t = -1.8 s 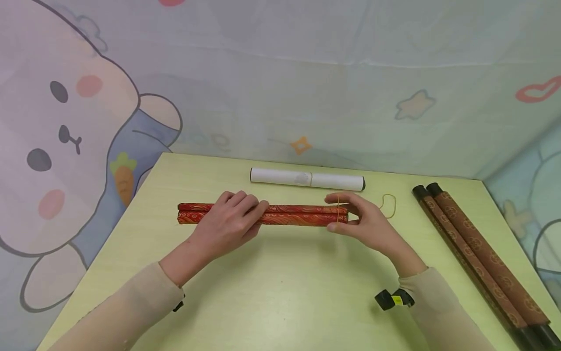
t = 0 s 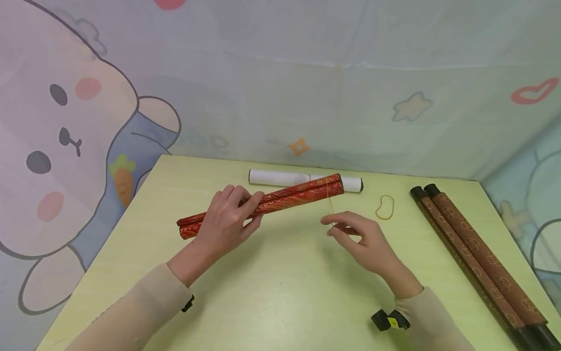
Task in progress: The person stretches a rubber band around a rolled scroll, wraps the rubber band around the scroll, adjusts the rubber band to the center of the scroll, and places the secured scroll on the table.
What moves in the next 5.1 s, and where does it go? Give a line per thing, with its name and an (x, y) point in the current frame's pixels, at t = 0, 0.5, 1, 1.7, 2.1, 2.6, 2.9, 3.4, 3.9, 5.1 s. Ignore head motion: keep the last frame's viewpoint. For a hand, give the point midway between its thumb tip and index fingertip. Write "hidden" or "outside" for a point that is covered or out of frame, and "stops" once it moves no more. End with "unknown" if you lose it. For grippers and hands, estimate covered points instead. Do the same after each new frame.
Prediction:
red patterned scroll: (261, 205) (263, 208) (263, 208) (267, 211) (267, 213) (268, 217) (266, 216) (265, 222) stops
yellow rubber band: (330, 199) (330, 201) (331, 200) (331, 199) (329, 193) (330, 198) (332, 203) (335, 207) stops
left hand: (260, 204) (263, 206) (264, 205) (266, 209) (267, 212) (270, 215) (269, 216) (268, 220) stops
right hand: (322, 224) (316, 226) (325, 215) (315, 219) (323, 212) (331, 209) (333, 206) (331, 207) stops

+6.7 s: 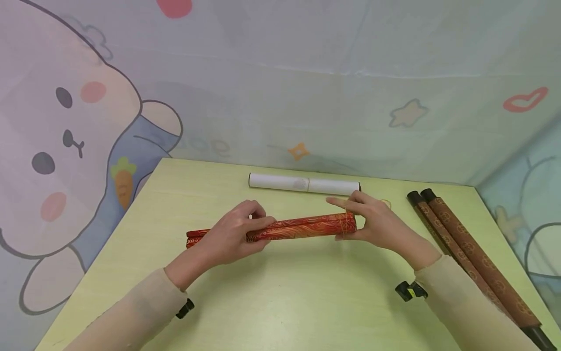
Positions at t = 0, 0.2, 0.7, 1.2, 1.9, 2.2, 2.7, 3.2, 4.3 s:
red patterned scroll: (272, 230) (273, 231) (274, 228) (266, 219) (263, 218) (269, 220) (277, 217) (281, 216) (288, 200)
yellow rubber band: (343, 222) (345, 224) (345, 220) (339, 211) (335, 211) (341, 218) (341, 219) (345, 219) (354, 209)
left hand: (270, 230) (271, 231) (272, 227) (266, 218) (266, 217) (270, 219) (277, 216) (279, 216) (276, 188)
right hand: (328, 218) (326, 221) (331, 230) (335, 225) (339, 216) (334, 214) (330, 218) (337, 218) (341, 208)

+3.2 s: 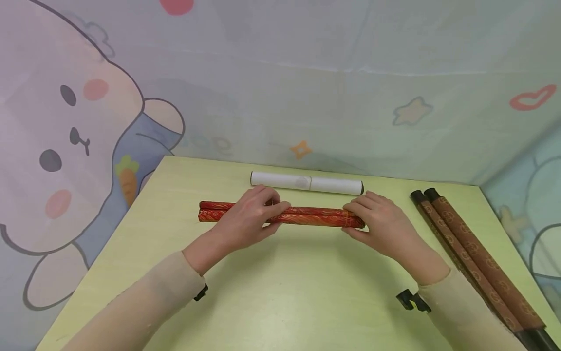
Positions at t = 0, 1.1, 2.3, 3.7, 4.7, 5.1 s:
red patterned scroll: (282, 214) (289, 199) (294, 194) (296, 200) (300, 204) (303, 204)
yellow rubber band: (347, 218) (355, 208) (357, 201) (359, 208) (359, 211) (354, 210)
left hand: (281, 214) (277, 186) (284, 187) (289, 193) (290, 198) (293, 197)
right hand: (338, 217) (343, 207) (342, 200) (350, 206) (349, 208) (342, 207)

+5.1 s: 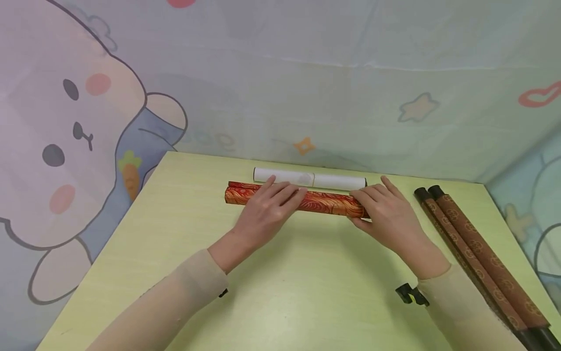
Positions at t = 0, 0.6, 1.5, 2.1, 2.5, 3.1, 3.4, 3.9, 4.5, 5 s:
yellow rubber band: (359, 208) (361, 202) (366, 198) (362, 199) (361, 203) (361, 205) (361, 206) (355, 203) (353, 206) (353, 209)
left hand: (296, 195) (291, 184) (285, 182) (284, 180) (282, 184) (287, 188) (287, 188) (283, 187) (288, 192) (290, 193)
right hand: (346, 205) (353, 198) (358, 196) (350, 195) (353, 199) (350, 202) (351, 202) (351, 200) (350, 204) (346, 208)

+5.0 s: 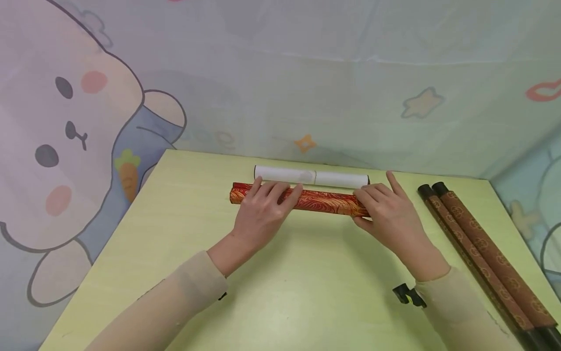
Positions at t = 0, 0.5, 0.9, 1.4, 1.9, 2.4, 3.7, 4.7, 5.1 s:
red patterned scroll: (313, 201) (312, 201) (315, 204) (316, 200) (315, 200) (317, 199) (321, 201) (327, 205) (326, 204)
yellow rubber band: (355, 206) (352, 206) (341, 208) (342, 205) (339, 204) (341, 203) stops
left hand: (292, 191) (290, 192) (293, 195) (293, 190) (291, 191) (296, 192) (298, 193) (305, 196) (303, 196)
right hand: (348, 205) (346, 203) (338, 205) (343, 202) (343, 201) (337, 202) (339, 203) (328, 204) (340, 204)

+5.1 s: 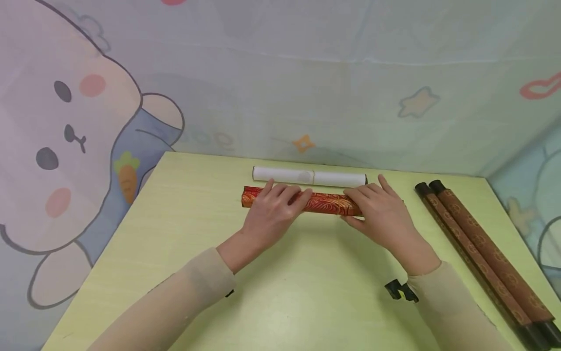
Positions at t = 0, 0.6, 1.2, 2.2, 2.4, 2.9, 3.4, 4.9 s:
red patterned scroll: (324, 203) (322, 204) (323, 203) (326, 204) (324, 203) (325, 204) (327, 204) (311, 198)
yellow rubber band: (341, 206) (336, 207) (335, 205) (335, 205) (332, 204) (330, 205) (331, 206) (319, 199)
right hand: (338, 203) (329, 204) (329, 202) (324, 200) (330, 202) (319, 203) (322, 203) (351, 225)

